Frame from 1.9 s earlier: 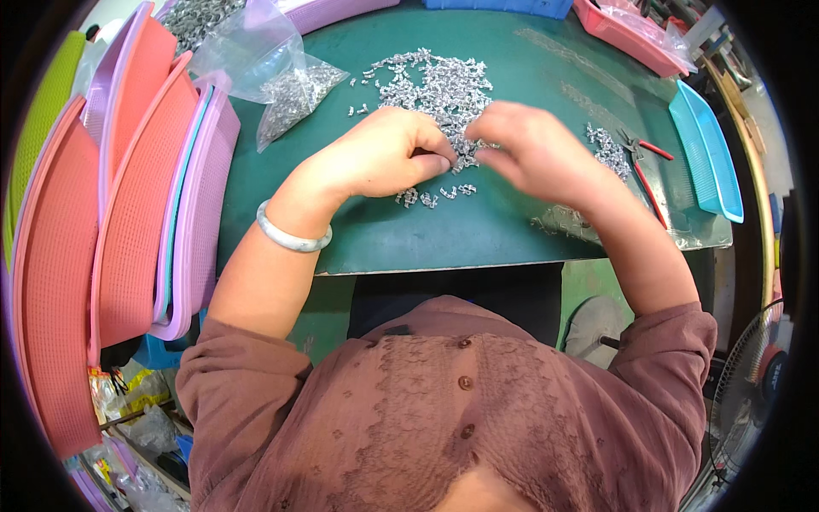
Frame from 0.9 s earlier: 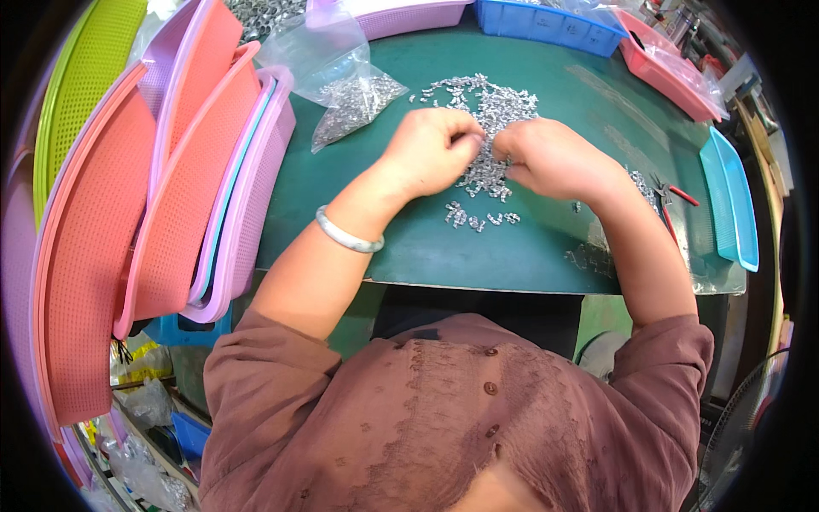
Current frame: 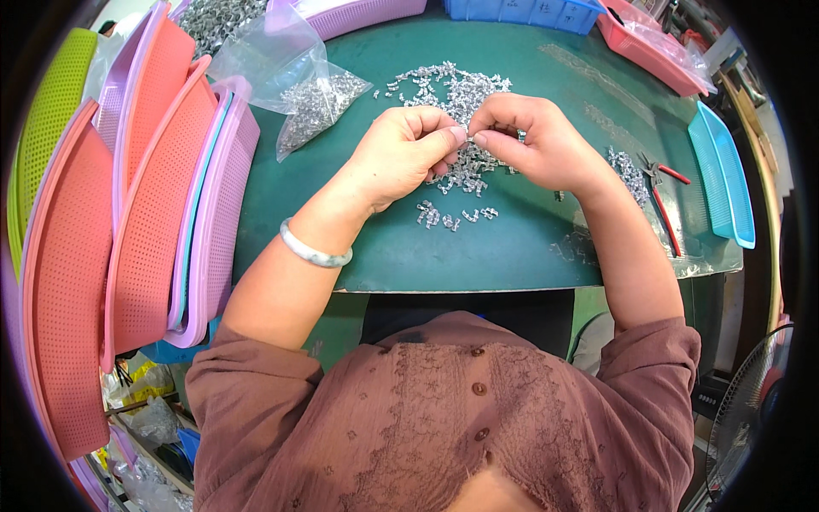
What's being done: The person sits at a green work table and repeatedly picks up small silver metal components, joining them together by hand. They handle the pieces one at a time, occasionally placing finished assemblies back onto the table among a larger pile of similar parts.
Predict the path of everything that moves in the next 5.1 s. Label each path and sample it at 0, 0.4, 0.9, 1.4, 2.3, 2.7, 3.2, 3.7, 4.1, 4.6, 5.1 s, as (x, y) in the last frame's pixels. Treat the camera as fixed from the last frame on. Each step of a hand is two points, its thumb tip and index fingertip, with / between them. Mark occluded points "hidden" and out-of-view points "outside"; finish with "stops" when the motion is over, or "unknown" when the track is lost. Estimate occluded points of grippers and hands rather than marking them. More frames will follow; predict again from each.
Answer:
small silver metal component: (468, 137) (470, 133) (470, 132) (451, 126) hidden hidden hidden hidden hidden hidden hidden
left hand: (464, 131)/(467, 143) (463, 132)/(469, 129) (463, 133)/(469, 132) (445, 130)/(456, 120) (461, 134)/(466, 142) (464, 139)/(465, 138) (449, 135)/(451, 132) (459, 133)/(470, 140) (458, 130)/(464, 134) (437, 127)/(453, 120) (443, 126)/(453, 124)
right hand: (479, 139)/(477, 135) (476, 137)/(476, 140) (479, 134)/(478, 132) (487, 151)/(482, 146) (484, 139)/(478, 134) (485, 153)/(479, 145) (484, 141)/(484, 137) (482, 126)/(467, 92) (485, 149)/(473, 136) (484, 157)/(475, 151) (479, 151)/(478, 143)

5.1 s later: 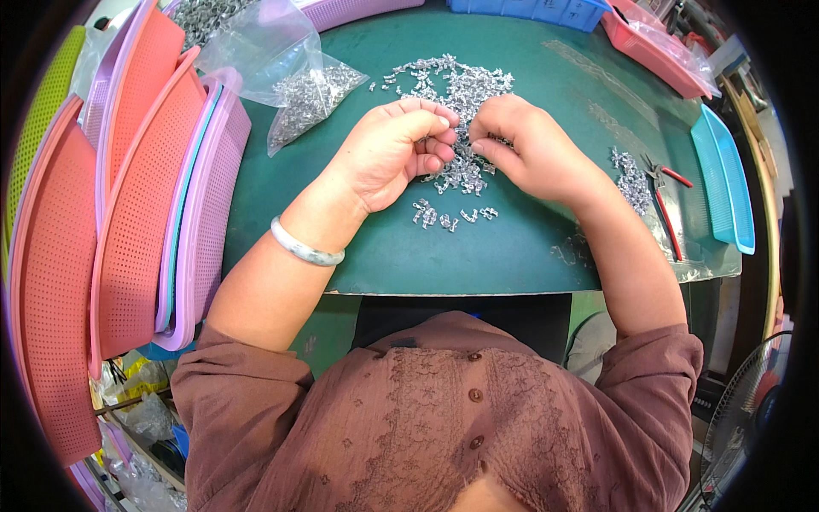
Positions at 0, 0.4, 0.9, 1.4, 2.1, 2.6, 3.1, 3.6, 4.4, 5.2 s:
small silver metal component: (471, 145) (473, 127) (472, 134) (456, 123) hidden hidden hidden hidden hidden hidden
left hand: (442, 120)/(452, 119) (462, 132)/(472, 147) (460, 127)/(466, 128) (441, 115)/(455, 117) (443, 117)/(454, 122) (457, 129)/(460, 141) (461, 126)/(464, 136) (459, 129)/(465, 131) (437, 123)/(451, 117) (469, 138)/(470, 142)
right hand: (479, 147)/(479, 139) (479, 126)/(479, 126) (482, 134)/(479, 127) (487, 134)/(478, 127) (480, 135)/(478, 133) (481, 138)/(473, 132) (482, 132)/(471, 128) (486, 133)/(480, 127) (483, 160)/(476, 153) (486, 136)/(487, 130)

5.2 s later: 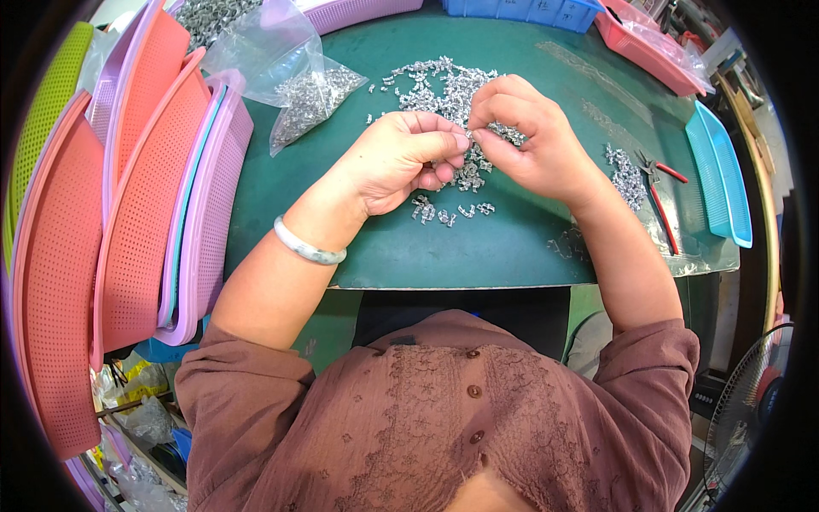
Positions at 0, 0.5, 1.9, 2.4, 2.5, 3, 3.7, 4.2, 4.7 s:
handful of small silver metal parts: (433, 150) (436, 157) (430, 144) (442, 168) (441, 166) (436, 158) (430, 146) (425, 151) (434, 160)
left hand: (465, 137)/(466, 141) (455, 128)/(463, 133) (432, 127)/(444, 115) (463, 136)/(471, 148) (465, 137)/(472, 146) (466, 140)/(468, 143) (436, 122)/(446, 116) (446, 121)/(454, 129) (458, 131)/(464, 138)
right hand: (482, 134)/(483, 128) (483, 132)/(477, 127) (483, 166)/(477, 163) (482, 135)/(486, 127) (483, 135)/(486, 125) (482, 138)/(477, 126) (480, 151)/(475, 145) (480, 143)/(481, 136) (483, 139)/(477, 127)

